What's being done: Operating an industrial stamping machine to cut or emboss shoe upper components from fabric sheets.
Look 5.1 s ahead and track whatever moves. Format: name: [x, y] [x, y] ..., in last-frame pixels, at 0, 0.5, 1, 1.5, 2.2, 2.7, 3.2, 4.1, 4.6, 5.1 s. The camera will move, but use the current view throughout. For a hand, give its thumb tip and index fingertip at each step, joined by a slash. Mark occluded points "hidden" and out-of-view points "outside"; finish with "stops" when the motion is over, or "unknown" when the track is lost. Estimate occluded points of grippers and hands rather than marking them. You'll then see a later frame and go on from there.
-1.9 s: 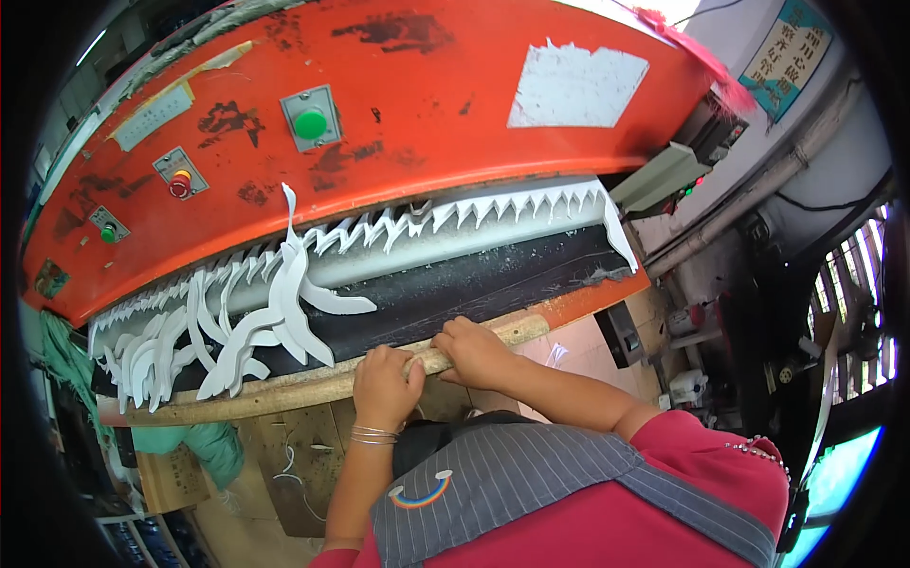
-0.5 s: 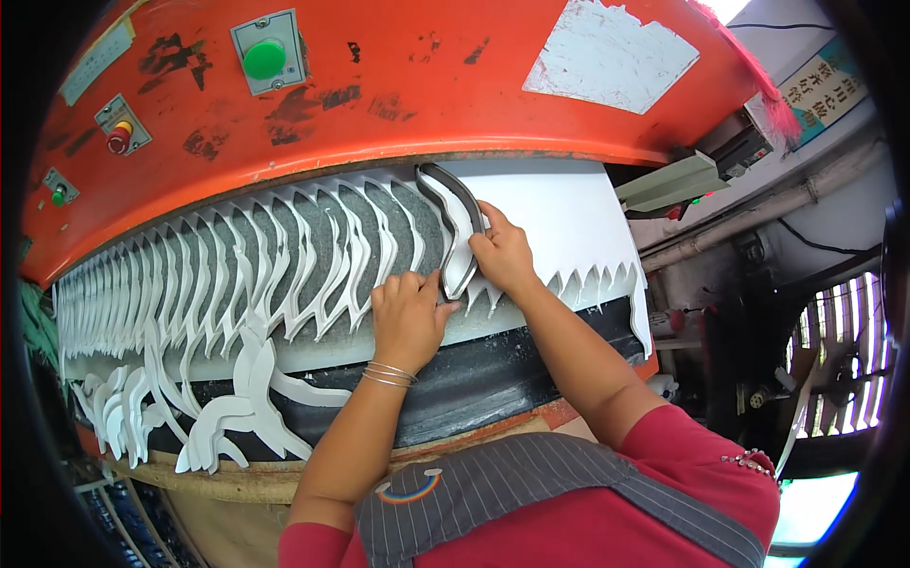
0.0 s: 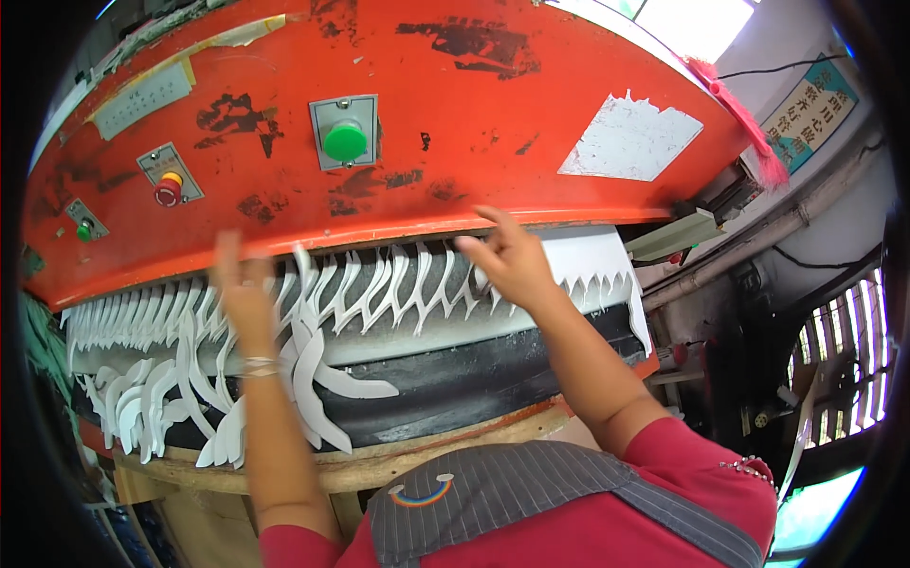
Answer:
curved steel cutting die: [481, 257] [484, 264] [488, 273] [499, 270] [509, 268] [583, 436] [564, 432] [524, 253] [506, 262] [508, 262]
left hand: [262, 258]/[238, 242] [116, 285]/[91, 263] [164, 333]/[150, 305] [469, 436]/[459, 436] [421, 434]/[384, 424] [588, 442]/[547, 384] [555, 434]/[544, 406] [496, 326]/[475, 303] [502, 328]/[484, 305] [481, 336]/[464, 298]
right hand: [462, 244]/[482, 213] [333, 234]/[356, 211] [399, 353]/[416, 322] [510, 430]/[507, 406] [530, 303]/[504, 297] [600, 432]/[559, 413] [533, 402]/[516, 395] [519, 295]/[524, 274] [512, 300]/[512, 278] [521, 299]/[513, 258]

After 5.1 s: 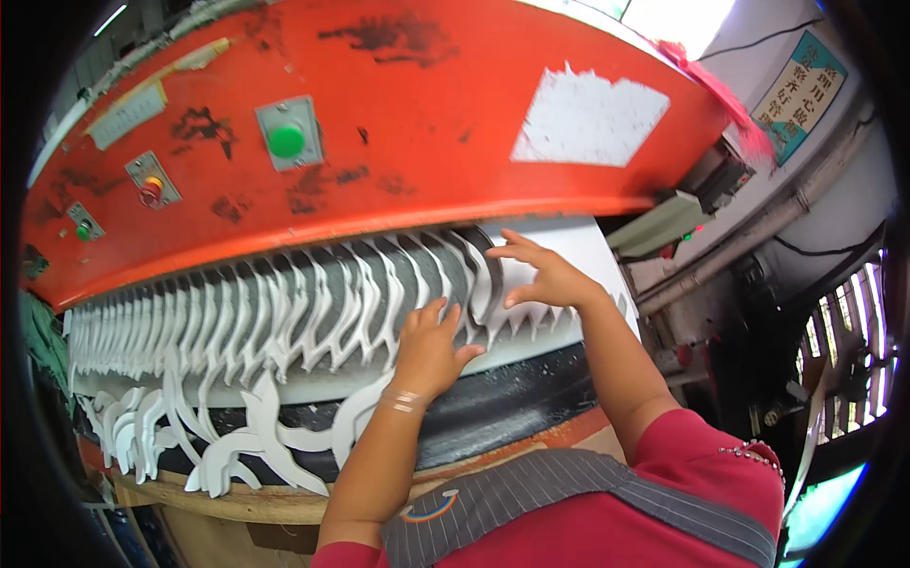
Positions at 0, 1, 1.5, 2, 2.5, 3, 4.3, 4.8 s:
curved steel cutting die: [481, 277] [481, 277] [481, 277] [499, 223] [503, 232] [518, 233] [518, 233] [514, 239]
left hand: [465, 341]/[447, 301] [424, 437]/[417, 420] [450, 425]/[435, 430] [488, 305]/[465, 269] [497, 308]/[481, 282] [386, 270]/[352, 235] [446, 419]/[434, 418] [482, 385]/[472, 367]
right hand: [505, 302]/[497, 259] [466, 447]/[467, 410] [477, 365]/[482, 345] [505, 235]/[500, 219] [513, 249]/[511, 228] [517, 232]/[532, 215] [483, 431]/[477, 404] [502, 278]/[486, 262]

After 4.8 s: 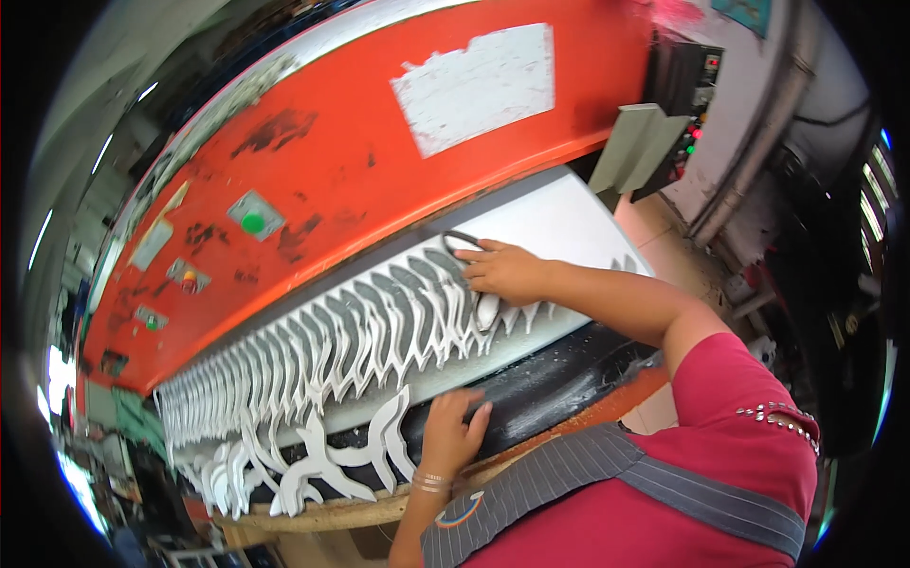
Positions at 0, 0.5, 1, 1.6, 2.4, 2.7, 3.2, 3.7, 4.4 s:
curved steel cutting die: [476, 277] [470, 426] [502, 423] [508, 260] [495, 259] [472, 261] stops
stack of curved white fabric cutouts: hidden hidden [510, 450] [360, 392] stops
left hand: [488, 410]/[476, 396] [508, 414]/[455, 386] [511, 428]/[420, 397] [520, 324]/[493, 301] [530, 324]/[506, 303] [348, 315]/[338, 304] [147, 376]/[133, 389] [283, 544]/[302, 516] outside
right hand: [501, 300]/[480, 291] [519, 419]/[485, 388] [505, 390]/[494, 384] [539, 284]/[532, 265] [541, 294]/[530, 267] [523, 281]/[516, 246] [257, 285]/[270, 260] [509, 446]/[499, 422] [497, 325]/[499, 300]

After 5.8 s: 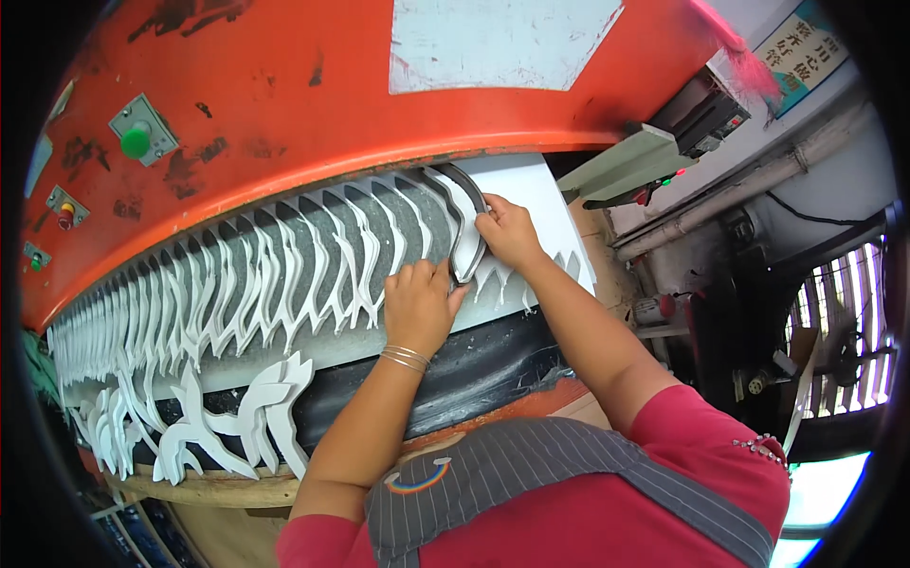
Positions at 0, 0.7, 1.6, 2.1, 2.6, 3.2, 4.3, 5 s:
curved steel cutting die: [464, 219] hidden [424, 182] [432, 226] [447, 406] [526, 306] [496, 241] [500, 217]
stack of curved white fabric cutouts: [465, 227] hidden hidden hidden hidden [330, 404] [289, 371] [289, 371]
right hand: [477, 216]/[475, 196] [129, 232]/[142, 193] [386, 394]/[377, 378] [438, 262]/[422, 250] [442, 422]/[408, 383] [506, 329]/[478, 274] [510, 278]/[510, 261] [356, 299]/[348, 249]

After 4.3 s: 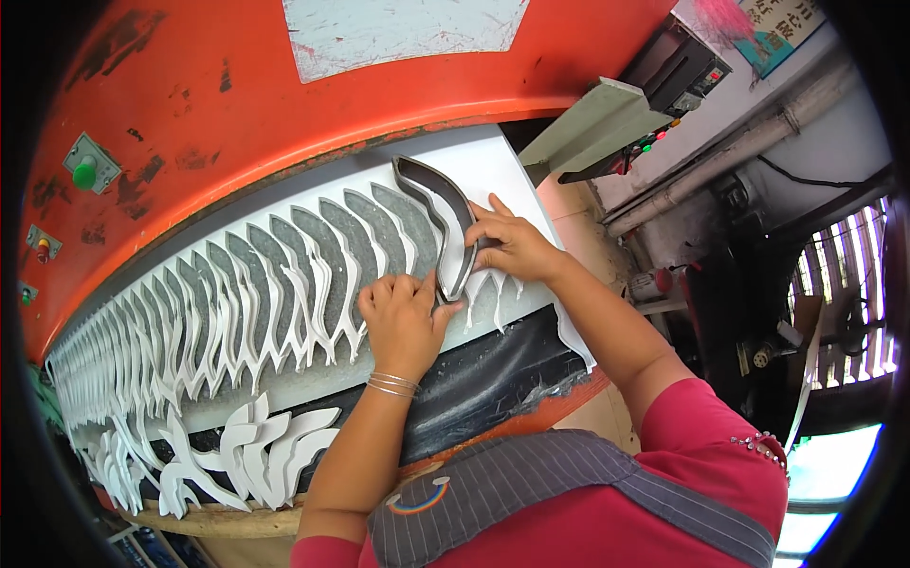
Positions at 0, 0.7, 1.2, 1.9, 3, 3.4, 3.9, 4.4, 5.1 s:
curved steel cutting die: [446, 224] [423, 193] [423, 193] [423, 193] [442, 167] [443, 167] [432, 170] stops
left hand: [457, 307]/[431, 278] [99, 295]/[80, 296] [61, 383]/[51, 369] [334, 411]/[325, 410] [450, 253]/[427, 228] [452, 247]/[433, 213] [55, 306]/[46, 318] [78, 386]/[78, 375] [351, 412]/[338, 416]
right hand: [476, 264]/[473, 246] [298, 304]/[284, 252] [152, 327]/[158, 294] [366, 413]/[360, 391] [463, 181]/[459, 161] [462, 169]/[466, 154] [138, 286]/[141, 224] [110, 324]/[107, 290] [412, 220]/[404, 201]

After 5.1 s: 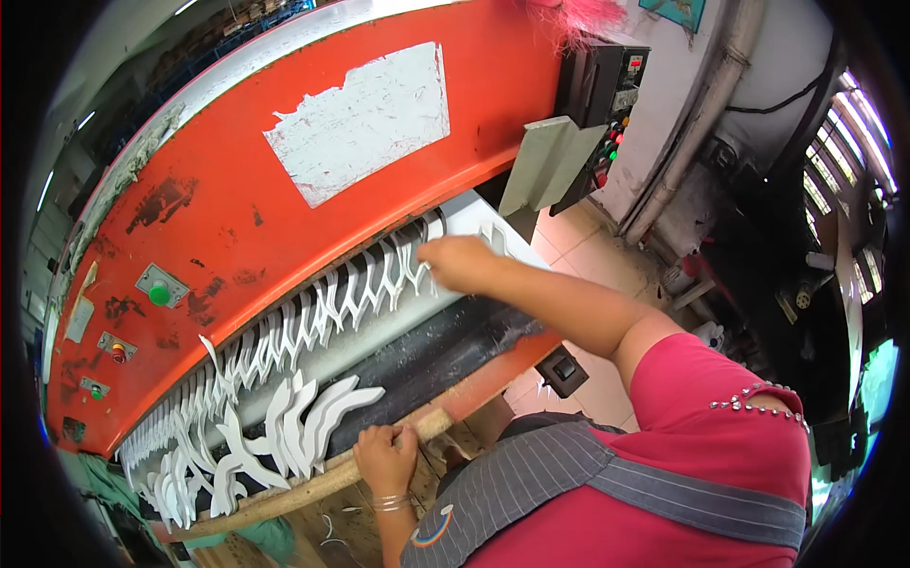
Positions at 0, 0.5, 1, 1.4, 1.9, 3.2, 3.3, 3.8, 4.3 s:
curved steel cutting die: [431, 233] [447, 288] [440, 357] [452, 270] [454, 230] [407, 225] [407, 225] [407, 225] hidden
stack of curved white fabric cutouts: hidden hidden hidden [377, 387] [352, 383] stops
left hand: [409, 429]/[400, 436] [451, 382]/[402, 333] [457, 390]/[397, 356] [347, 377]/[326, 375] [480, 298]/[458, 278] [315, 307]/[290, 293] [250, 324]/[229, 319] [114, 417]/[106, 413] [387, 424]/[383, 419]
right hand: [428, 277]/[420, 265] [477, 315]/[441, 296] [455, 373]/[427, 353] [460, 296]/[440, 277] [486, 262]/[477, 244] [464, 267]/[455, 222] [435, 286]/[425, 244] [191, 331]/[190, 308] [415, 424]/[407, 398]

